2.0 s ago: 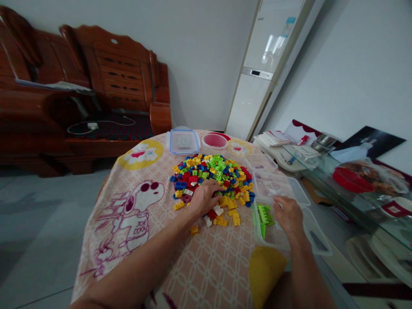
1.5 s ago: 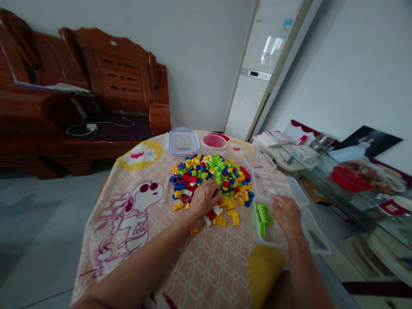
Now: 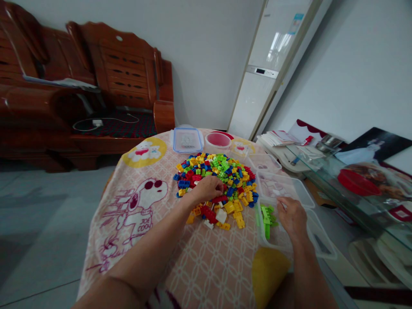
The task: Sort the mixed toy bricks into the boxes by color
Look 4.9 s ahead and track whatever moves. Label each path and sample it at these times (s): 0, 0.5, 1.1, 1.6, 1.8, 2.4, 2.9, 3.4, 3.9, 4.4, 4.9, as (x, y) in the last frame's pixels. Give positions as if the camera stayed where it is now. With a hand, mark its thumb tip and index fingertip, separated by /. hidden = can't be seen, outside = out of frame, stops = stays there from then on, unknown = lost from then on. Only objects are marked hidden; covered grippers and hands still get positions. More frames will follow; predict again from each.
small green toy brick: hidden hidden hidden hidden hidden hidden hidden hidden (234, 186) (261, 212) (271, 243)
left hand: (219, 193)/(222, 195) (208, 182)/(211, 185) (214, 181)/(213, 185) (206, 186)/(209, 185) (208, 185)/(209, 184) (208, 185)/(210, 185) (207, 186)/(209, 184) (207, 186)/(208, 184) (233, 191)/(236, 188) (257, 217)/(265, 210) (212, 182)/(213, 183)

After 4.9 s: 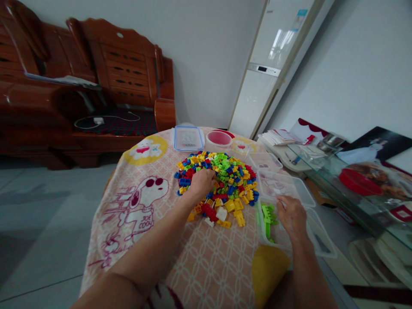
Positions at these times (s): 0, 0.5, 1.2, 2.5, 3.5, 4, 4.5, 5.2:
small green toy brick: hidden hidden hidden hidden hidden hidden (219, 180) (269, 219)
left hand: (213, 180)/(214, 181) (215, 184)/(214, 182) (213, 182)/(217, 180) (215, 187)/(215, 188) (228, 189)/(231, 189) (208, 183)/(208, 182) (218, 182)/(222, 181) (265, 229)/(273, 217)

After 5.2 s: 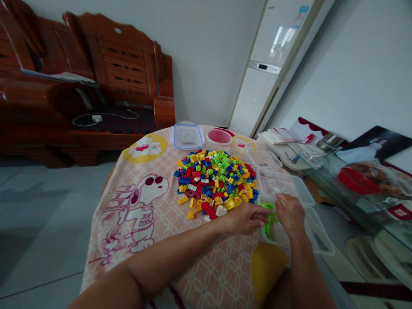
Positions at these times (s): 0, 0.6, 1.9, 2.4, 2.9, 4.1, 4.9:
left hand: (265, 227)/(273, 215) (210, 181)/(211, 184) (184, 185)/(191, 183) (187, 186)/(192, 185) (221, 186)/(223, 185) (200, 187)/(203, 190) (200, 190)/(203, 190)

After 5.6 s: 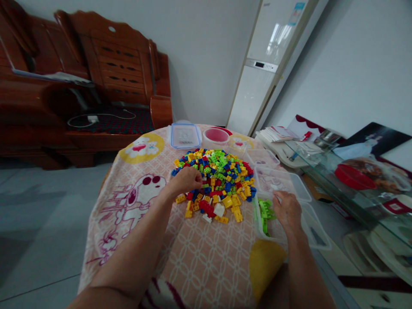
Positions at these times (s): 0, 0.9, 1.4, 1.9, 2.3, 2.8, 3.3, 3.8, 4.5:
small green toy brick: (203, 182) (255, 203) hidden hidden hidden hidden hidden hidden hidden
small green toy brick: hidden hidden hidden hidden (223, 183) (264, 208) hidden hidden hidden
left hand: (199, 185)/(200, 187) (250, 207)/(256, 205) (209, 186)/(209, 188) (206, 188)/(209, 189) (220, 185)/(223, 185) (262, 216)/(267, 205) (233, 195)/(238, 189) (208, 185)/(210, 188) (216, 191)/(218, 192)

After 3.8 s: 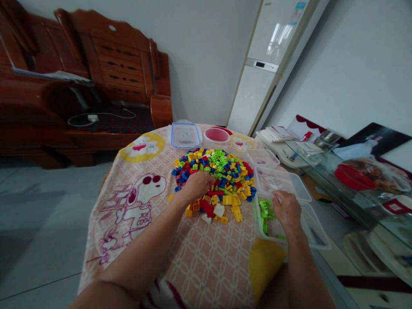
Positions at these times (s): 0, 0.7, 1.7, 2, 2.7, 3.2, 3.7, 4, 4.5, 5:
small green toy brick: hidden (220, 185) (266, 217) hidden hidden hidden hidden hidden hidden hidden
small green toy brick: hidden hidden hidden hidden hidden hidden hidden (225, 188) (259, 213) hidden
left hand: (208, 184)/(210, 188) (216, 191)/(218, 192) (262, 223)/(270, 215) (247, 205)/(255, 200) (227, 188)/(227, 189) (216, 182)/(220, 182) (224, 196)/(223, 193) (224, 191)/(226, 191) (253, 213)/(260, 213) (238, 194)/(243, 194)

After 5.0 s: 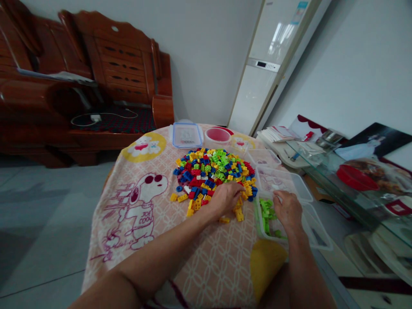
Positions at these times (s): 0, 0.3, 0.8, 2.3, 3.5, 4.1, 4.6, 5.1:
small green toy brick: hidden hidden hidden (227, 193) (260, 209) hidden hidden hidden
left hand: (239, 194)/(244, 194) (222, 188)/(221, 189) (223, 190)/(223, 187) (225, 195)/(226, 198) (257, 208)/(262, 209) (242, 202)/(243, 204) (224, 187)/(223, 190) (230, 193)/(234, 191)

